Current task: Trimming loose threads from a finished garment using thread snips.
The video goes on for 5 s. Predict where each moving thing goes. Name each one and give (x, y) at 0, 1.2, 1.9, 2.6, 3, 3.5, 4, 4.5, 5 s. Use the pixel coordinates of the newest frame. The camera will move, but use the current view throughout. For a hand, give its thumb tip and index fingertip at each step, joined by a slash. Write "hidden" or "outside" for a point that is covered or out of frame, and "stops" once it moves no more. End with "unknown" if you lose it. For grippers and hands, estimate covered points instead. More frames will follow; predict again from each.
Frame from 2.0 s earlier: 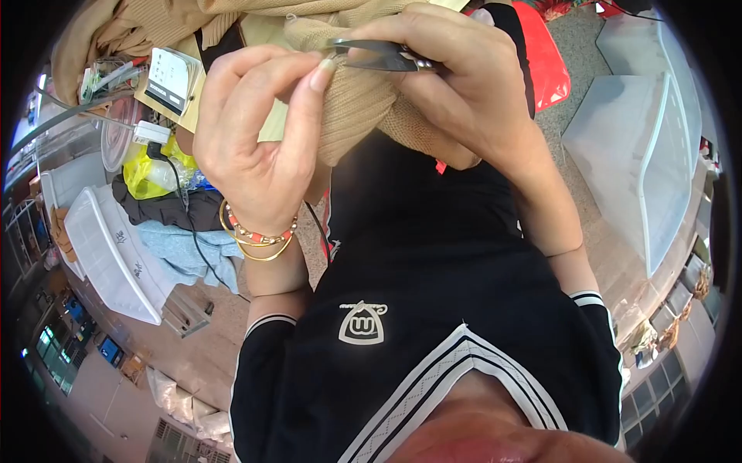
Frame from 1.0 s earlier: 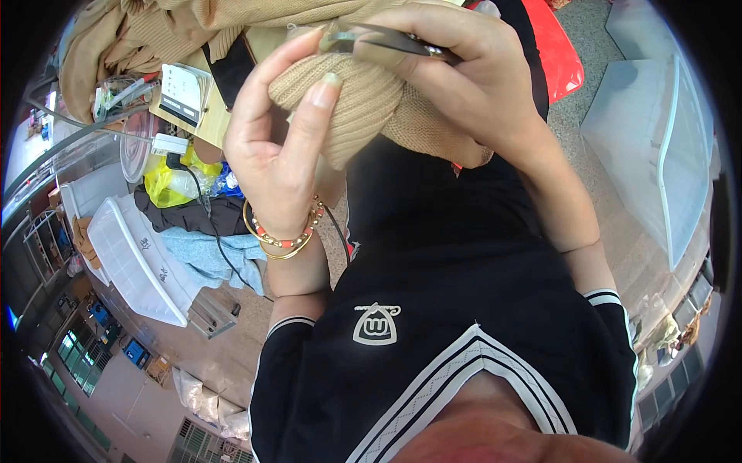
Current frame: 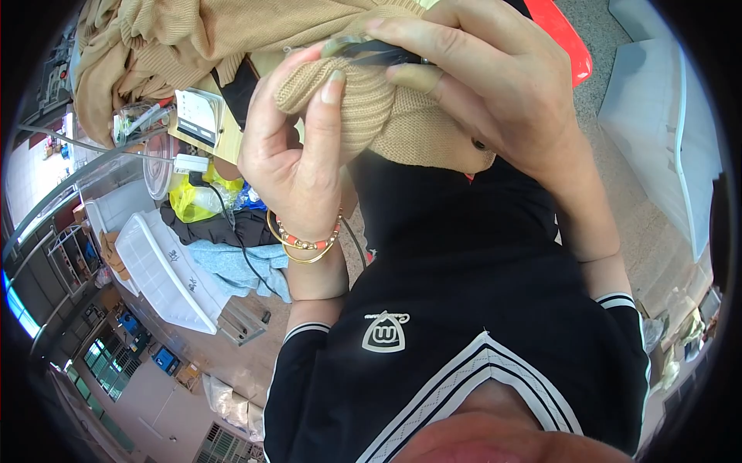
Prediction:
black thread snips: (388, 53) (382, 61) (400, 70) (439, 127) (476, 125) (508, 125) (529, 125) (501, 69) (393, 120)
tan knit buttoned cardigan: (383, 110) (391, 116) (377, 119) (374, 98) (395, 101) (383, 98) (394, 81) (376, 90) (351, 96)
left hand: (331, 85)/(310, 52) (337, 94)/(321, 58) (341, 92)/(315, 55) (337, 99)/(315, 61) (288, 116)/(295, 85) (248, 121)/(226, 107) (302, 139)/(310, 128) (306, 134)/(337, 105) (325, 139)/(326, 104)
right hand: (408, 79)/(393, 22) (446, 76)/(408, 34) (407, 87)/(393, 28) (404, 110)/(416, 74) (468, 41)/(440, 26) (513, 94)/(492, 46) (516, 135)/(520, 99) (480, 92)/(473, 43) (404, 140)/(366, 97)

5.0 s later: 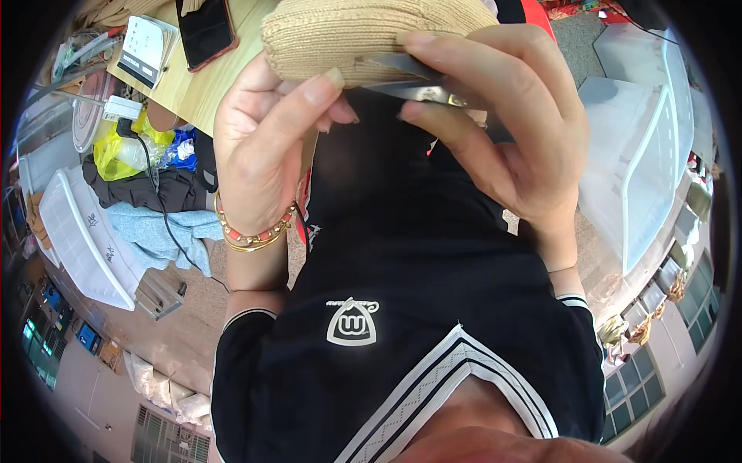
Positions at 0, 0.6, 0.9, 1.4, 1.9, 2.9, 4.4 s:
black thread snips: (423, 81) (402, 72) (402, 69) (489, 46) (507, 69) (489, 146) (501, 92)
tan knit buttoned cardigan: (365, 41) (357, 37) (362, 33) (364, 42) (406, 59) (380, 78) (439, 41)
left hand: (317, 84)/(326, 43) (319, 87)/(325, 41) (322, 85)/(326, 43) (225, 72)/(239, 47) (312, 69)/(293, 54) (234, 40)/(223, 36) (407, 83)/(406, 27)
right hand: (417, 107)/(413, 42) (417, 100)/(401, 44) (416, 94)/(403, 42) (464, 77)/(477, 23) (476, 96)/(499, 43) (461, 157)/(465, 131) (504, 137)/(531, 62)

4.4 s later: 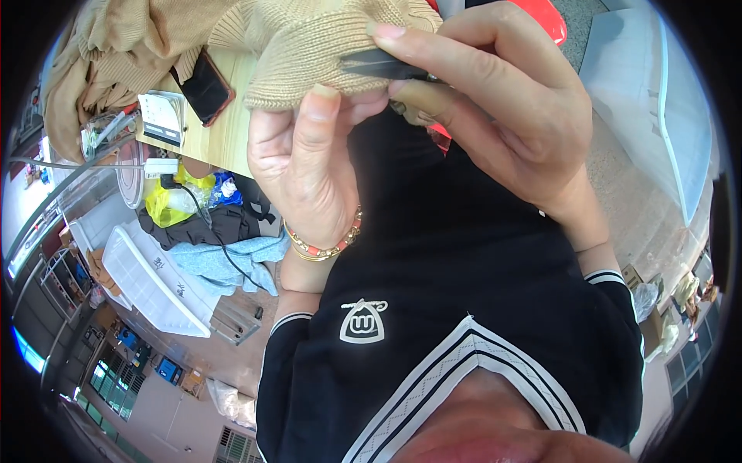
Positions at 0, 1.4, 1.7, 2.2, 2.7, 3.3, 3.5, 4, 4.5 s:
black thread snips: (388, 65) (388, 67) (386, 65) (407, 52) (413, 80) (429, 114) (458, 79) (460, 70) (489, 32)
tan knit buttoned cardigan: (330, 49) (322, 54) (322, 52) (326, 52) (320, 56) (345, 80) (349, 80) (318, 48) (328, 36)
left hand: (312, 99)/(306, 50) (314, 101)/(308, 50) (319, 100)/(311, 49) (251, 97)/(260, 58) (222, 97)/(237, 89) (313, 116)/(321, 118) (291, 104)/(292, 108) (167, 125)/(186, 124) (168, 125)/(185, 120)
right hand: (419, 104)/(401, 21) (422, 106)/(401, 27) (413, 109)/(394, 32) (413, 94)/(395, 27) (420, 114)/(398, 55) (431, 135)/(410, 82) (450, 115)/(444, 47) (458, 99)/(448, 46) (505, 77)/(513, 27)

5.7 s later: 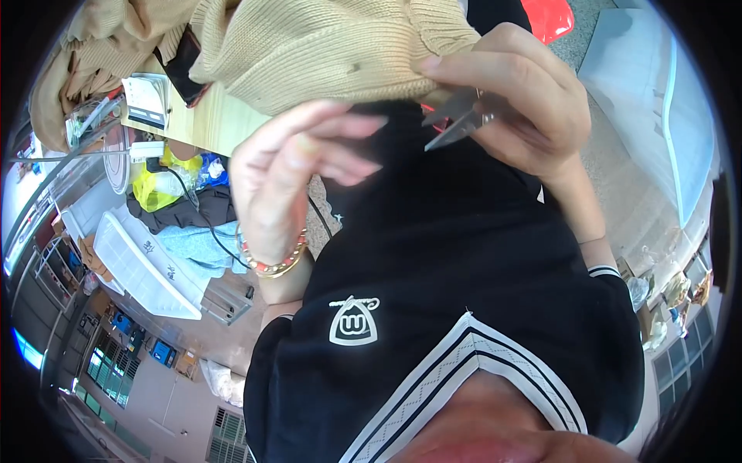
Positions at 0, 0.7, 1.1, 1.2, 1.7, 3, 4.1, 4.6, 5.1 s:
black thread snips: (461, 118) (439, 74) (407, 73) (414, 71) (404, 59) (520, 41) (605, 79) (585, 78) (575, 56)
tan knit buttoned cardigan: (336, 52) (323, 44) (317, 45) (321, 43) (321, 39) outside outside hidden hidden
left hand: (273, 134)/(322, 93) (297, 91)/(329, 64) (303, 91)/(330, 58) (306, 93)/(329, 55) (309, 87)/(326, 42) outside unknown
right hand: (448, 100)/(432, 60) (436, 106)/(426, 29) (439, 111)/(420, 31) (439, 123)/(425, 37) (431, 96)/(409, 29) (516, 55)/(516, 26) (601, 78)/(603, 67) (582, 81)/(583, 69) (575, 66)/(575, 53)

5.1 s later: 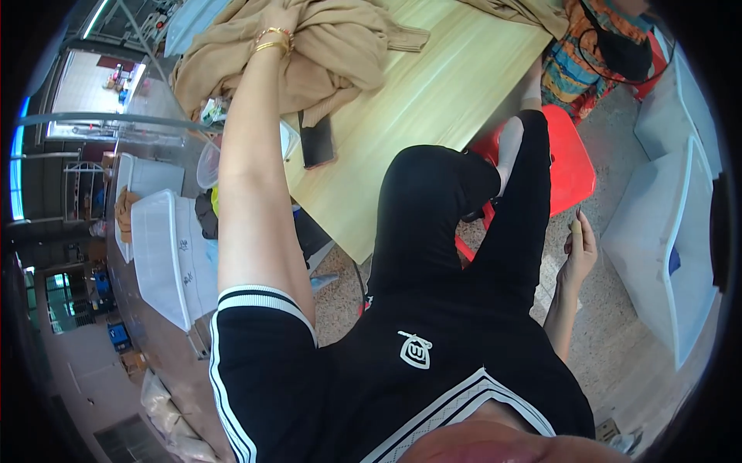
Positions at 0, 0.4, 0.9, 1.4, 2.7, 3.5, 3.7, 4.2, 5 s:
black thread snips: (579, 216) (586, 223) (578, 215) (581, 217) (589, 216) (521, 163) (516, 163) (512, 154) (490, 154)
tan knit buttoned cardigan: (325, 46) (324, 55) (325, 54) (385, 15) (423, 89) (448, 129) (455, 142) (458, 145) (421, 169)
left hand: (307, 4)/(291, 3) (237, 16)/(233, 21) outside outside outside (457, 171)/(468, 149) (456, 140)/(459, 122) (444, 126)/(450, 118) (367, 187)/(370, 180)
right hand: (576, 225)/(580, 215) (583, 229)/(587, 217) (574, 219)/(578, 209) (578, 222)/(582, 210) (588, 220)/(589, 208) (484, 160)/(477, 150) (477, 158)/(475, 141) (479, 151)/(467, 135) (472, 159)/(462, 150)

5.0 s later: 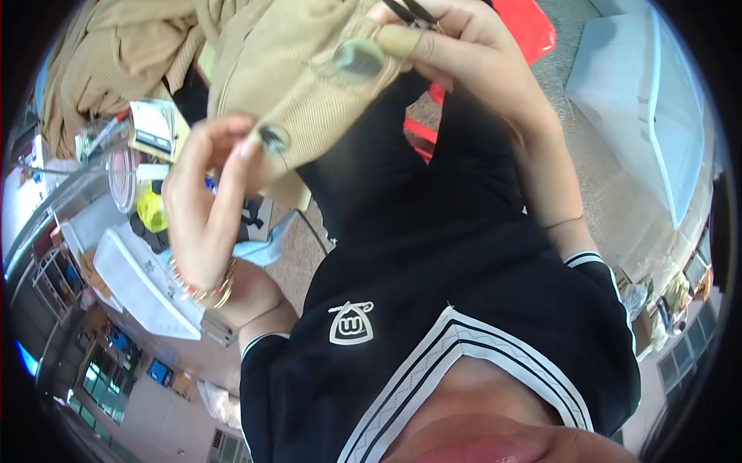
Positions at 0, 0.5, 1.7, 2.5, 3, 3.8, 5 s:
black thread snips: (415, 14) (409, 21) (406, 24) (430, 78) (422, 79) (429, 54) (408, 54)
tan knit buttoned cardigan: (304, 81) (309, 82) (322, 70) (325, 91) (333, 84) (343, 89) (328, 66)
left hand: (240, 150)/(240, 135) (312, 83)/(318, 52) (334, 87)/(347, 60) (322, 85)/(312, 77) (338, 84)/(334, 70) (329, 93)/(346, 47) (328, 92)/(343, 69)
right hand: (385, 31)/(361, 23) (370, 40)/(347, 36) (367, 71)/(337, 55) (414, 96)/(378, 44) (412, 108)/(381, 59) (403, 99)/(376, 30) (379, 121)/(352, 89)

